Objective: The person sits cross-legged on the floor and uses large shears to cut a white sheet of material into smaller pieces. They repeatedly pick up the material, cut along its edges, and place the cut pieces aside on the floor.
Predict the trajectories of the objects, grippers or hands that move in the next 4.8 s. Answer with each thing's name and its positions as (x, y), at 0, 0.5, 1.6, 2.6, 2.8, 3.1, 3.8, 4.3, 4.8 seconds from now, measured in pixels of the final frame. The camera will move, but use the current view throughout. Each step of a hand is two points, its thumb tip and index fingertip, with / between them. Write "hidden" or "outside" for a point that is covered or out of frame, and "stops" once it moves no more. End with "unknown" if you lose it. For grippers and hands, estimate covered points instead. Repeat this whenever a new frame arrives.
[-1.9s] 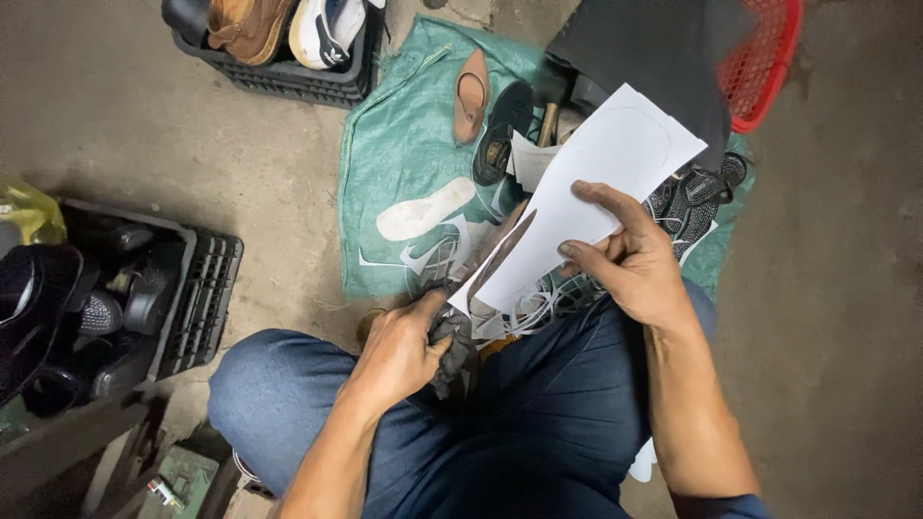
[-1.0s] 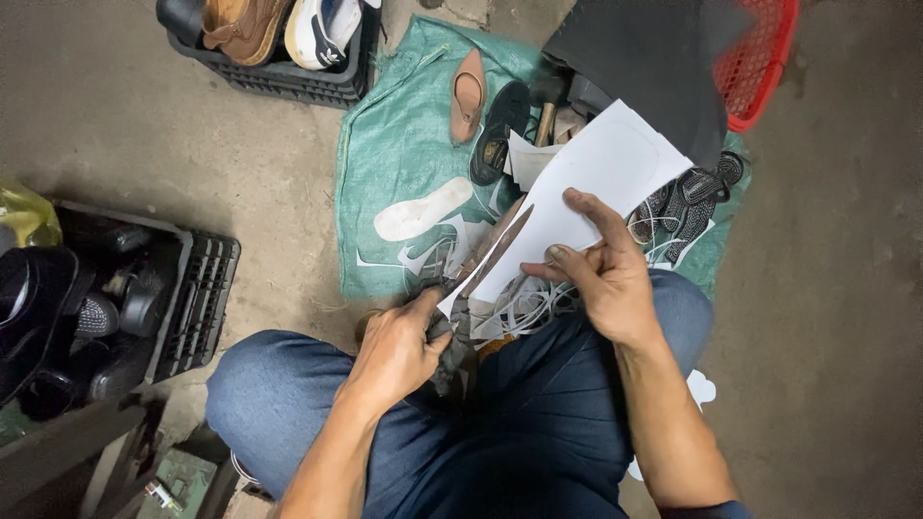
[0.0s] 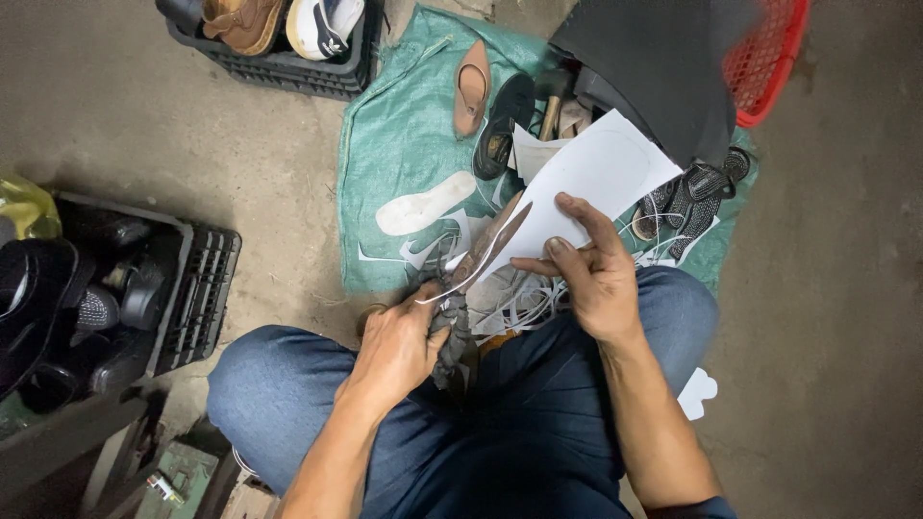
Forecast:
white sheet with traced insole shape: (574, 195) (579, 204) (558, 226) (541, 234) (533, 240) (534, 245) (519, 262) (513, 277) (513, 280)
left hand: (444, 327)/(439, 290) (454, 322)/(442, 316) (454, 331)/(448, 304) (460, 328)/(449, 289) (462, 328)/(451, 284) (459, 329)/(450, 285) (456, 328)/(449, 291) (461, 327)/(450, 278) (458, 328)/(452, 286)
right hand: (561, 247)/(570, 200) (559, 257)/(571, 216) (530, 267)/(539, 228) (549, 248)/(556, 216) (538, 249)/(543, 222) (541, 250)/(547, 221) (533, 258)/(533, 234) (537, 259)/(546, 216) (539, 267)/(547, 224)

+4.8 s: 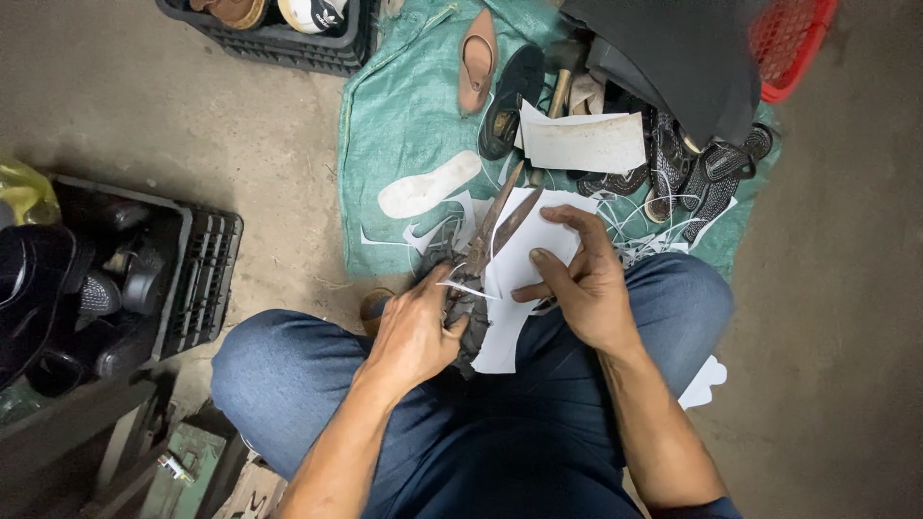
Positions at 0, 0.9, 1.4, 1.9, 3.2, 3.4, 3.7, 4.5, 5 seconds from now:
large shears with cloth-wrapped handles: (475, 262) (476, 265) (478, 267) (483, 271) (481, 273) (480, 268) (458, 251) (465, 283) (471, 288)
white sheet with traced insole shape: (516, 270) (515, 277) (535, 283) (575, 280) (602, 282) (612, 281) (592, 232) (639, 266) (645, 266)
left hand: (460, 317)/(454, 275) (463, 315)/(457, 279) (462, 318)/(458, 284) (461, 323)/(461, 289) (454, 323)/(455, 293) (454, 324)/(452, 293) (461, 312)/(456, 293) (469, 340)/(450, 300) (469, 343)/(453, 305)
right hand: (544, 256)/(554, 210) (530, 260)/(533, 220) (546, 259)/(543, 216) (575, 253)/(554, 220) (583, 254)/(555, 257) (589, 257)/(547, 237) (538, 305)/(534, 286) (539, 230)/(531, 253) (548, 245)/(528, 257)

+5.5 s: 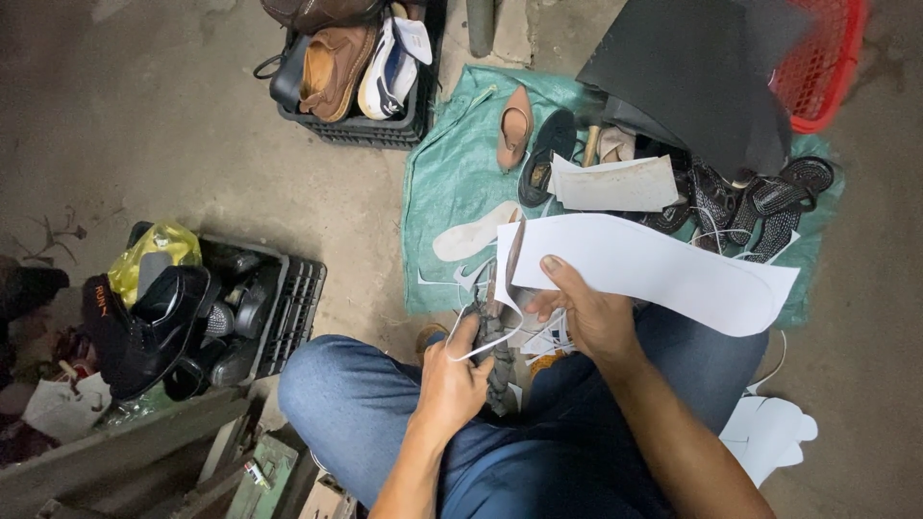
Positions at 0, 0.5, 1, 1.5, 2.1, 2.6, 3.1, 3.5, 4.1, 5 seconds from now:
large shears with cloth-wrapped handles: (492, 307) (490, 312) (496, 316) (498, 317) (494, 316) (492, 322) (499, 319) stops
white sheet with traced insole shape: (646, 265) (653, 259) (659, 237) (648, 245) (605, 212) (595, 217) (600, 213) (594, 224) (585, 233) (573, 255)
left hand: (485, 357)/(480, 326) (484, 363)/(480, 334) (487, 369)/(484, 328) (488, 372)/(490, 328) (491, 368)/(483, 338) (496, 366)/(484, 335) (493, 368)/(489, 335) (504, 365)/(495, 335) (504, 369)/(495, 336) (503, 375)/(495, 336)
right hand: (545, 261)/(543, 259) (543, 271)/(542, 287) (556, 270)/(555, 275) (553, 285)/(559, 304) (588, 247)/(569, 249) (579, 248)/(570, 257) (589, 247)/(578, 259) (580, 265)/(564, 266) (584, 275)/(569, 271) (574, 290)/(554, 285)

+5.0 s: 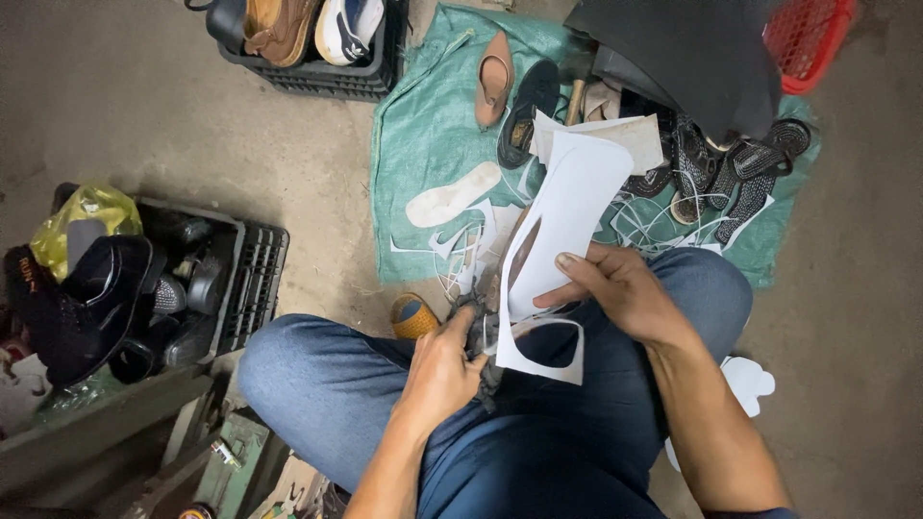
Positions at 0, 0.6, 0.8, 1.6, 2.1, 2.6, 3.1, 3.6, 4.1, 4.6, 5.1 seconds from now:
white sheet with traced insole shape: (562, 223) (568, 238) (563, 236) (542, 243) (546, 242) (546, 245) (540, 250) (544, 250) (541, 249) (536, 258) (539, 265)
right hand: (563, 262)/(540, 256) (597, 238)/(575, 234) (575, 227)/(577, 244) (562, 233)/(566, 255) (563, 232)/(579, 261) (560, 236)/(559, 254) (547, 243)/(545, 259) (553, 242)/(548, 258) (553, 240)/(547, 256) (542, 252)/(545, 277) (558, 237)/(545, 241)

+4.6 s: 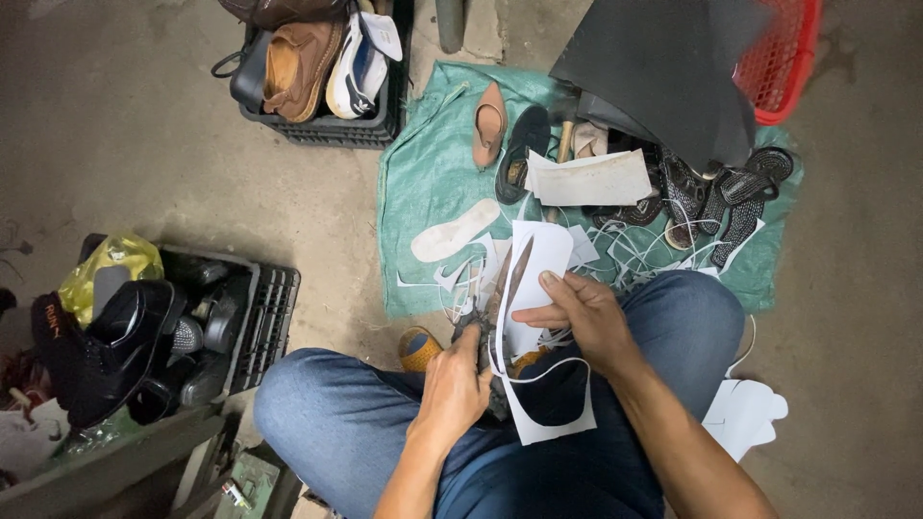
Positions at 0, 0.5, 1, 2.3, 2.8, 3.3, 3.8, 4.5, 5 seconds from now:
white sheet with traced insole shape: (534, 285) (537, 292) (534, 292) (531, 303) (536, 301) (550, 296) (552, 300) (553, 286) (543, 283)
right hand: (539, 279)/(543, 302) (553, 264)/(541, 269) (553, 265)/(545, 276) (537, 282)/(534, 299) (540, 278)/(543, 303) (544, 275)/(556, 302) (537, 284)/(574, 306) (540, 281)/(575, 290) (531, 287)/(537, 280)

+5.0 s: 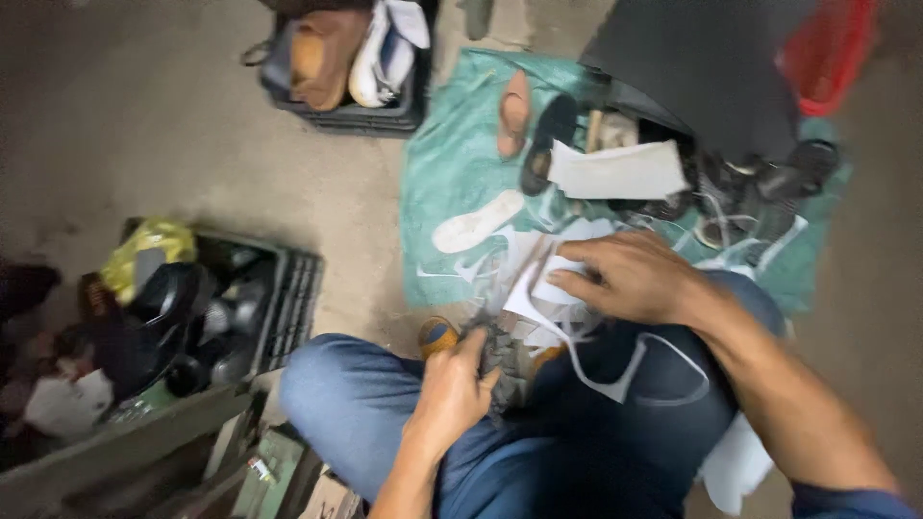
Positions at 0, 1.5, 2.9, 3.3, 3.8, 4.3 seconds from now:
large shears with cloth-wrapped handles: (498, 320) (489, 334) (407, 336) (431, 309) (402, 270) (410, 281)
white sheet with traced insole shape: (567, 277) (578, 259) (770, 154) (785, 382) hidden hidden
uncut white sheet: (593, 239) (593, 239) (593, 239) (593, 239) (593, 239) (589, 213)
left hand: (496, 371)/(487, 331) (476, 383)/(485, 358) (432, 349)/(426, 333) (456, 334)/(455, 316) (411, 305)/(396, 288) (408, 323)/(391, 305)
right hand: (554, 280)/(561, 273) (537, 284)/(553, 275) (839, 147)/(823, 146) (844, 360)/(836, 370) (676, 164)/(675, 151) (581, 231)/(579, 232)

